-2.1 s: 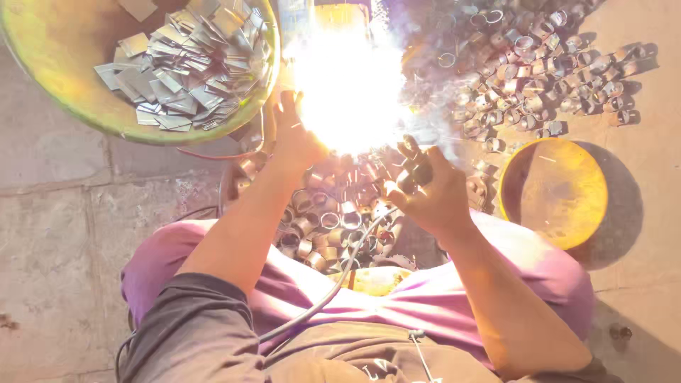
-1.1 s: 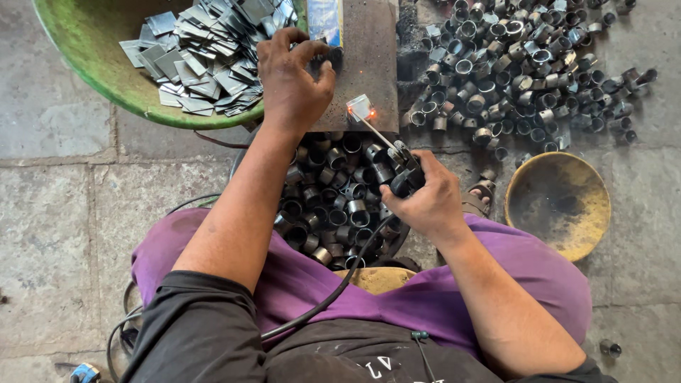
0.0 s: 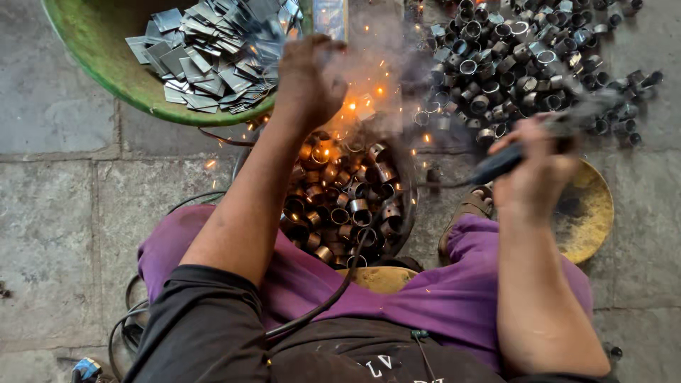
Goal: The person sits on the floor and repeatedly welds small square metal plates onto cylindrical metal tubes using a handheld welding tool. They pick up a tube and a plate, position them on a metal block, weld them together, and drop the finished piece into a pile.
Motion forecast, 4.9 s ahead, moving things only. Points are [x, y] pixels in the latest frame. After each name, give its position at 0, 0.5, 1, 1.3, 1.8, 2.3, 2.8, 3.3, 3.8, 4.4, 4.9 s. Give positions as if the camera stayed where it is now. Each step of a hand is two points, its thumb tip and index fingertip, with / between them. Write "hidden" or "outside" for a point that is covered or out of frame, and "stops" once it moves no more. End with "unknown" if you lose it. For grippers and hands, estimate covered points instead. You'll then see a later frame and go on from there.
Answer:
welding electrode holder with rod: [524, 147] [534, 145] [566, 149] [551, 146] [553, 150] [545, 152] [538, 152] [533, 149] [532, 149] [521, 151] [498, 148]
metal tube with square plate on top: [362, 107] [411, 96] [478, 79] hidden hidden hidden hidden hidden hidden hidden hidden
short metal tube: hidden hidden hidden hidden [388, 133] [361, 104] [365, 113] stops
small square metal plate: hidden hidden hidden hidden hidden hidden hidden hidden hidden [261, 68] [357, 111]
left hand: [338, 80]/[342, 46] [363, 122]/[373, 83] [403, 142]/[403, 113] [336, 206]/[343, 199] [376, 140]/[374, 125] [360, 101]/[349, 84] [286, 49]/[277, 16] [278, 47]/[268, 36] [264, 80]/[254, 65] [272, 83]/[258, 52] [360, 125]/[351, 95]
right hand: [530, 119]/[547, 115] [534, 124]/[533, 126] [583, 123]/[577, 124] [562, 121]/[559, 121] [562, 126]/[561, 122] [547, 129]/[553, 124] [535, 133]/[546, 126] [530, 129]/[540, 124] [525, 130]/[537, 127] [514, 131]/[526, 129] [473, 146]/[493, 133]

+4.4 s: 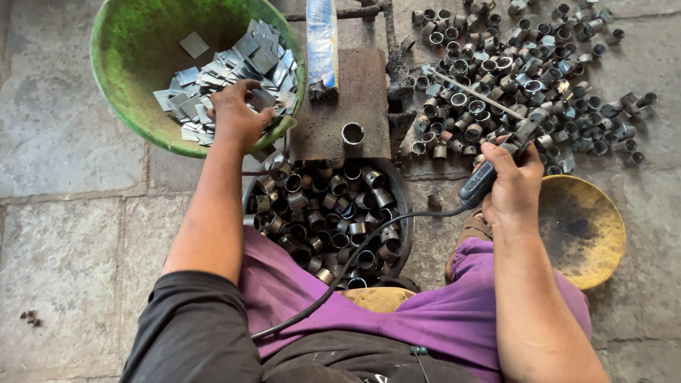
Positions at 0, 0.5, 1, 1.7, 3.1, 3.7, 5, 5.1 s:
welding electrode holder with rod: [497, 163] [474, 161] [458, 168] [429, 180] [422, 181] [424, 180] [407, 179] [407, 179]
small square metal plate: [261, 100] [349, 134] [352, 130] [353, 130] hidden hidden hidden hidden
left hand: [271, 113]/[259, 86] [351, 147]/[343, 120] [353, 146]/[342, 111] [352, 146]/[347, 136] [351, 147]/[340, 136] [354, 152]/[346, 138] [318, 95]/[312, 82] [318, 96]/[313, 84]
right hand: [489, 145]/[500, 142] [451, 160]/[469, 147] [432, 171]/[457, 154] [402, 192]/[425, 171] [400, 196]/[418, 177] [397, 189]/[422, 167] [382, 193]/[405, 160] [381, 194]/[401, 161]

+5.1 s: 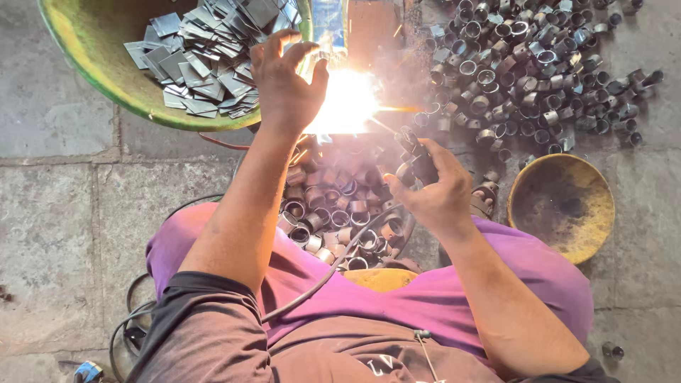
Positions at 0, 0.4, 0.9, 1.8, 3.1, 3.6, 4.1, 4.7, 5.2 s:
welding electrode holder with rod: [418, 164] [429, 157] [521, 149] [561, 149] [553, 153] [557, 150] [551, 153] [540, 154] [528, 149]
short metal tube: hidden hidden [360, 112] [465, 107] hidden hidden hidden hidden hidden
small square metal plate: hidden hidden [362, 105] [466, 103] hidden hidden hidden hidden hidden
short metal tube: hidden hidden hidden hidden hidden [405, 151] [362, 115] [366, 119] [366, 119]
left hand: [321, 66]/[316, 51] [319, 67]/[313, 40] [361, 126]/[364, 76] [408, 149]/[413, 108] [355, 171]/[348, 173] [406, 170]/[416, 127] [365, 133]/[355, 110] [322, 71]/[313, 55] [211, 77]/[201, 65]
right hand: [389, 179]/[413, 145] [401, 167]/[430, 135] [522, 132]/[524, 124] [580, 126]/[567, 125] [567, 130]/[560, 123] [571, 128]/[565, 126] [560, 131]/[557, 127] [551, 131]/[550, 125] [527, 128]/[531, 121]

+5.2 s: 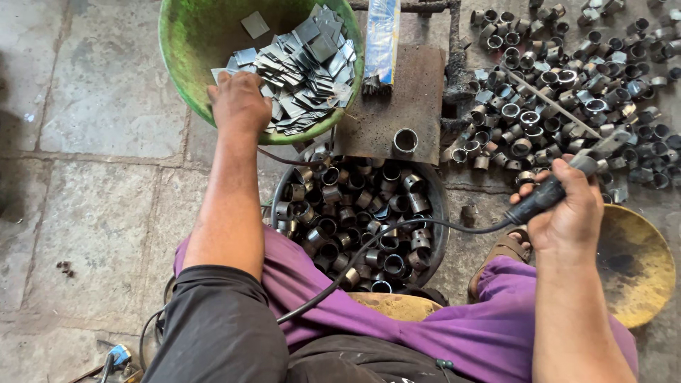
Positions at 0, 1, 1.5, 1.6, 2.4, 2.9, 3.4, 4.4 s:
welding electrode holder with rod: [561, 184] [493, 188] [479, 193] [476, 193] [471, 194] [474, 193] [454, 191] [443, 190]
left hand: [267, 98]/[260, 87] [395, 157]/[389, 133] [395, 156]/[391, 137] [395, 156]/[392, 145] [396, 156]/[391, 142] [390, 153]/[389, 134] [376, 102]/[374, 84] [377, 96]/[374, 81]
right hand: [561, 164]/[565, 158] [460, 195]/[499, 168] [446, 209]/[488, 172] [444, 211]/[486, 173] [439, 214]/[476, 175] [449, 210]/[471, 176] [425, 211]/[458, 173] [416, 211]/[442, 172]

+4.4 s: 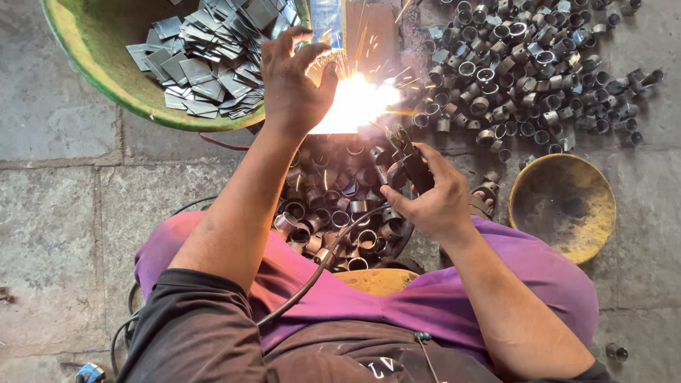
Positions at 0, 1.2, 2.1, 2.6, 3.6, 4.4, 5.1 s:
welding electrode holder with rod: [409, 166] [529, 151] [536, 140] [533, 144] [529, 150] [524, 149] [513, 145]
short metal tube: hidden hidden hidden [378, 134] [378, 106] [372, 112] [372, 112]
left hand: [330, 67]/[325, 50] [363, 153]/[386, 108] [297, 195]/[304, 189] [370, 149]/[367, 127] [366, 120]/[362, 103] [281, 65]/[273, 42] [271, 79]/[251, 52]
right hand: [383, 190]/[406, 147] [554, 133]/[527, 138] [567, 126]/[538, 125] [563, 127]/[534, 129] [555, 135]/[527, 138] [546, 132]/[520, 136] [522, 133]/[518, 133]

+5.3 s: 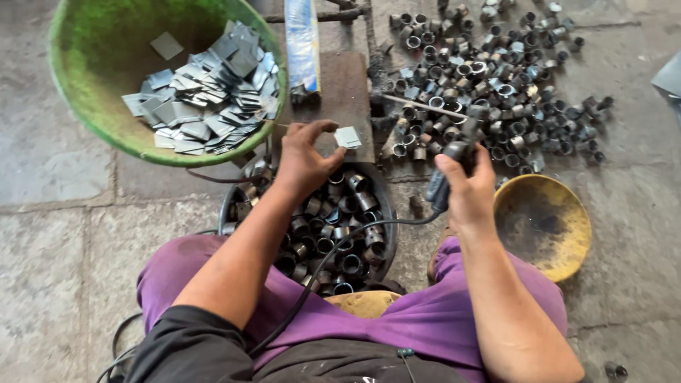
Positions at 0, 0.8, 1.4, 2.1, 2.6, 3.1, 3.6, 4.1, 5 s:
welding electrode holder with rod: [453, 165] [426, 173] [416, 176] [413, 178] [438, 167] [399, 181] stops
left hand: [342, 150]/[332, 125] [346, 149]/[339, 123] [346, 150]/[342, 143] [340, 159]/[336, 140] [344, 137]/[342, 117] [320, 106]/[313, 91] [322, 105]/[316, 92] [323, 106]/[317, 92] [317, 108]/[316, 88]
right hand: [443, 156]/[455, 144] [399, 189]/[430, 154] [392, 196]/[416, 163] [392, 197]/[407, 169] [406, 180]/[444, 146] [375, 202]/[401, 162] stops

